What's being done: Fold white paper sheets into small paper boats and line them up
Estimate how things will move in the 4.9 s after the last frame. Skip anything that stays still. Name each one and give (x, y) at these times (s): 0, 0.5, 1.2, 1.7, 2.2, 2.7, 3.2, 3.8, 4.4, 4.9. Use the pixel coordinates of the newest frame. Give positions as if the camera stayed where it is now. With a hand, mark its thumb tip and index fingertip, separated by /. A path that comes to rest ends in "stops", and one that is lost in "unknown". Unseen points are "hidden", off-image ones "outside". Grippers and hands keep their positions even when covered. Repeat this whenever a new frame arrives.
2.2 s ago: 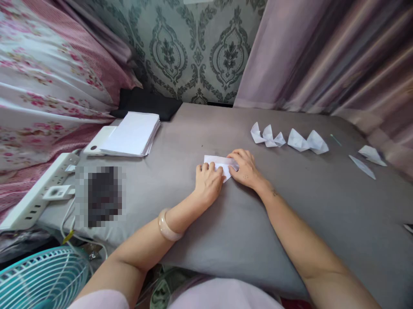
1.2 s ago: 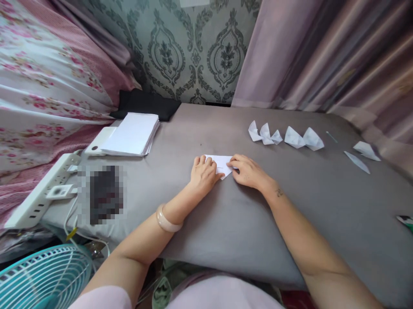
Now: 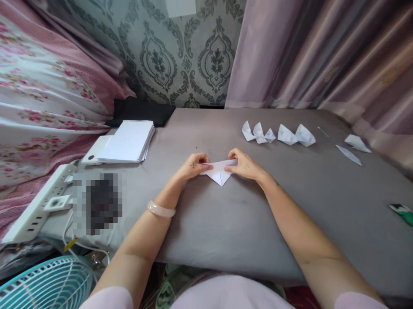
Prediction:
white folded paper sheet: (220, 171) (224, 159) (226, 167) (226, 167) (226, 167) (227, 167) (229, 166) (232, 166) (239, 169) (236, 168)
left hand: (214, 167)/(208, 166) (214, 159)/(214, 160) (212, 172)/(211, 173) (210, 169)/(206, 171) (210, 169)/(208, 159) (219, 175)/(224, 171) (224, 173)/(221, 172) (227, 170)/(225, 169) (224, 192)/(226, 184) (232, 157)/(235, 158)
right hand: (227, 167)/(228, 158) (236, 157)/(235, 161) (240, 173)/(240, 174) (240, 170)/(245, 175) (240, 171)/(246, 171) (242, 172)/(232, 168) (238, 175)/(231, 170) (236, 156)/(238, 144) (238, 160)/(239, 164) (239, 163)/(235, 165)

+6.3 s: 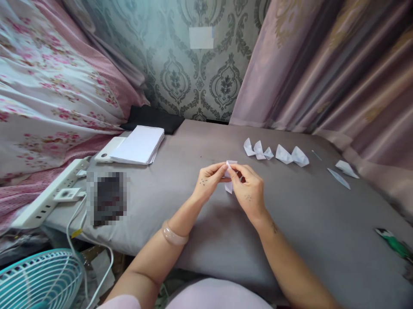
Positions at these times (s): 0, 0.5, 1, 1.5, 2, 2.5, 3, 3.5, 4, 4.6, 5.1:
white folded paper sheet: (229, 176) (229, 182) (222, 187) (228, 188) (224, 191) (223, 192) (226, 192) (226, 192) (225, 191) (225, 193) (236, 194)
left hand: (229, 167)/(232, 164) (230, 169)/(232, 167) (227, 166)/(229, 166) (227, 167)/(227, 167) (224, 168)/(224, 170) stops
right hand: (231, 170)/(227, 167) (233, 170)/(229, 170) (227, 171)/(234, 188) (226, 173)/(227, 168) (224, 177)/(223, 167) (230, 180)/(221, 167) (237, 172)/(228, 169) (228, 173)/(228, 175) (229, 173)/(225, 177) (226, 176)/(225, 177) unknown

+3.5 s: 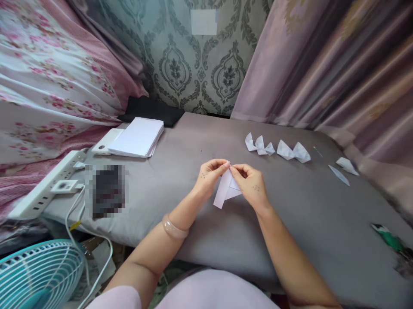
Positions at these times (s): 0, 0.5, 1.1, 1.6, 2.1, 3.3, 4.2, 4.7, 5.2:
white folded paper sheet: (227, 186) (226, 186) (226, 188) (237, 189) (248, 190) (249, 172) (234, 184) (226, 179) (224, 176)
left hand: (231, 164)/(229, 165) (231, 164)/(227, 166) (228, 164)/(225, 166) (228, 165)/(227, 165) (235, 176)/(243, 175) (244, 180)/(241, 179) (234, 167)/(232, 166) (226, 161)/(224, 164) (226, 161)/(224, 163)

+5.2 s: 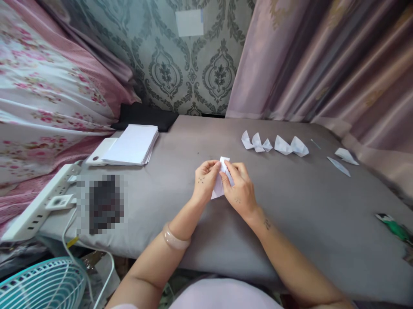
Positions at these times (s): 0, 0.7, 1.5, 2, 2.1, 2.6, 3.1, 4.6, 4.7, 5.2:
white folded paper sheet: (221, 179) (224, 184) (227, 187) (224, 186) (221, 183) (222, 181) (224, 188) stops
left hand: (222, 163)/(221, 164) (227, 165)/(226, 168) (230, 167)/(229, 167) (223, 163)/(223, 165) (222, 161)/(222, 164) (221, 161)/(219, 162) (226, 165)/(224, 167) (225, 164)/(223, 166) (225, 164)/(223, 166) (228, 166)/(225, 169)
right hand: (224, 174)/(223, 161) (229, 166)/(227, 166) (232, 166)/(228, 167) (226, 168)/(223, 173) (225, 169)/(222, 174) (228, 165)/(229, 170) (225, 169)/(226, 164) (234, 166)/(225, 166) (232, 165)/(226, 169) (227, 169)/(225, 172)

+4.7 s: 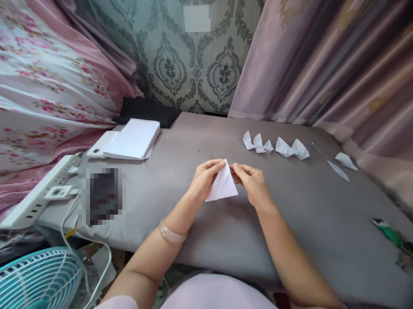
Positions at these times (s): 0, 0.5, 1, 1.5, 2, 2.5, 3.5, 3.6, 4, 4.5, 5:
white folded paper sheet: (223, 185) (224, 188) (225, 190) (226, 191) (232, 181) (238, 177) (224, 174) (224, 177) stops
left hand: (227, 162)/(225, 164) (229, 164)/(226, 167) (228, 164)/(224, 167) (229, 164)/(225, 168) (226, 162)/(225, 164) (237, 173)/(235, 171) (217, 173)/(218, 170) (214, 175)/(217, 170) (214, 175)/(223, 174) (217, 177)/(222, 176) (222, 183)/(220, 177)
right hand: (234, 163)/(227, 167) (229, 167)/(226, 170) (227, 168)/(225, 172) (225, 169)/(225, 172) (232, 164)/(232, 166) (242, 160)/(240, 163) (233, 175)/(230, 171) (235, 178)/(231, 172) (237, 181)/(227, 170) (236, 178)/(230, 175) (230, 179)/(226, 177)

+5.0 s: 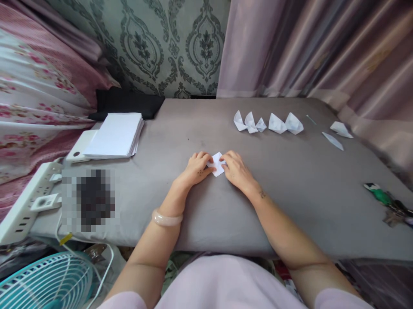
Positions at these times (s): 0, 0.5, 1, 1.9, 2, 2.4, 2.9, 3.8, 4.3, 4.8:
white folded paper sheet: (217, 164) (218, 163) (226, 163) (221, 151) (216, 150) (217, 157) (216, 161) (219, 158) stops
left hand: (215, 169)/(213, 164) (211, 163)/(207, 161) (219, 160)/(217, 160) (216, 149)/(213, 150) (211, 146)/(208, 148) (220, 155)/(217, 151) (216, 152)/(215, 154) (209, 166)/(216, 162) (214, 163)/(214, 160) (210, 155)/(209, 159)
right hand: (223, 165)/(219, 163) (221, 165)/(223, 155) (227, 149)/(225, 150) (230, 147)/(232, 147) (226, 153)/(230, 151) (223, 154)/(223, 152) (224, 155)/(224, 156) (233, 163)/(222, 161) (229, 166)/(223, 158) (227, 155)/(225, 157)

